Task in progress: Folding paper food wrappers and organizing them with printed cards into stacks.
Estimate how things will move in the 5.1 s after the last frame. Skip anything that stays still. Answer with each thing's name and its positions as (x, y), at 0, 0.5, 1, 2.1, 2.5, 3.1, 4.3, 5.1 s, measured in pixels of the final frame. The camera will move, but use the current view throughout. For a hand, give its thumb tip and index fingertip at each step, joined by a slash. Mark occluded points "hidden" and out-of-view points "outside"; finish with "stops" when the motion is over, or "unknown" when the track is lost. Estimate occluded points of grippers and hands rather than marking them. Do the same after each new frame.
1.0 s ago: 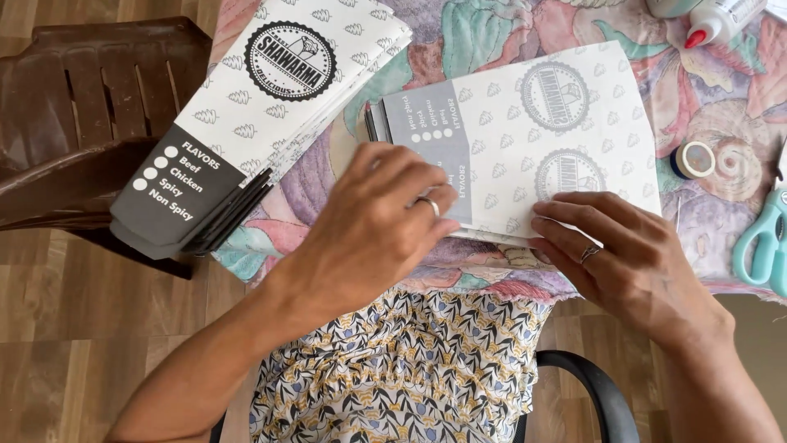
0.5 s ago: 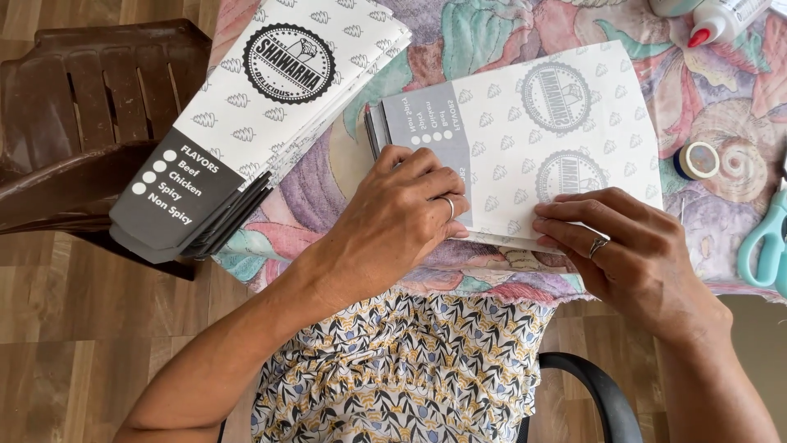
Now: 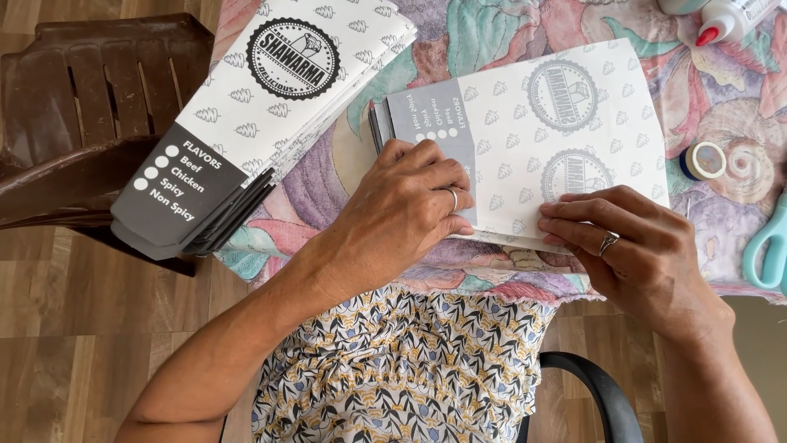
unfolded printed shawarma wrapper: (529, 146) (530, 147) (531, 147) (531, 144) (530, 143) (532, 140) (532, 131) (543, 147)
left hand: (471, 227)/(466, 209) (470, 227)/(467, 209) (470, 224)/(465, 208) (459, 188)/(461, 202) (469, 183)/(452, 212) (434, 211)/(420, 195) (414, 182)/(422, 186) (484, 278)/(507, 212)
right hand: (560, 238)/(541, 225) (558, 237)/(544, 226) (563, 234)/(543, 226) (549, 218)/(552, 217) (503, 236)/(519, 211) (495, 217)/(496, 214) (503, 212)/(508, 209) (562, 224)/(564, 217)

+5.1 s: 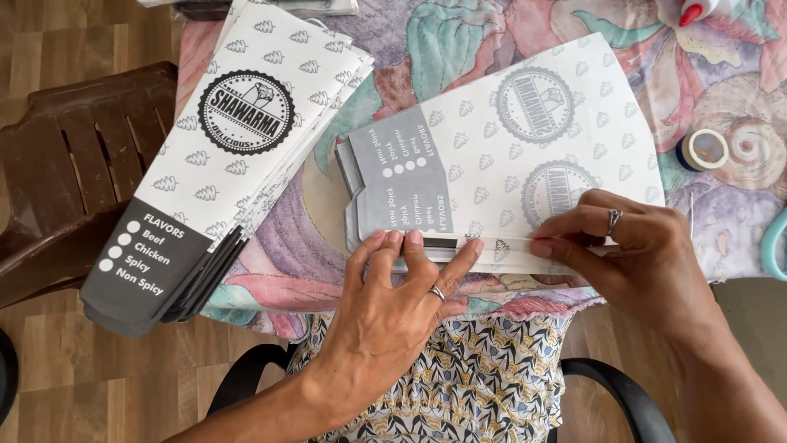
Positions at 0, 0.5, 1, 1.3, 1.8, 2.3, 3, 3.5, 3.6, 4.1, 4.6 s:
unfolded printed shawarma wrapper: (507, 169) (511, 169) (513, 171) (515, 170) (511, 172) (517, 169) (508, 165) (504, 174) (502, 176) (493, 188) (477, 199)
small dark tape roll: (702, 150) (702, 150) (702, 150) (702, 150) (702, 150) (695, 149) (553, 249) (615, 254) (674, 259) (516, 260) (445, 250)
left hand: (466, 309)/(475, 244) (426, 259)/(544, 239) (443, 259)/(559, 243) (436, 258)/(560, 241) (429, 257)/(556, 241) (433, 255)/(559, 235) (460, 258)/(543, 229) (415, 255)/(554, 232) (434, 258)/(553, 233) (428, 259)/(438, 255) (487, 332)/(454, 262)
right hand: (537, 248)/(538, 240) (550, 249)/(569, 243) (579, 248)/(587, 245) (607, 255)/(626, 247) (619, 250)/(646, 232) (678, 155)/(705, 144) (554, 275)/(556, 247) (616, 283)/(619, 254) (666, 282)/(682, 255) (516, 303)/(516, 271) (440, 263)/(436, 221)

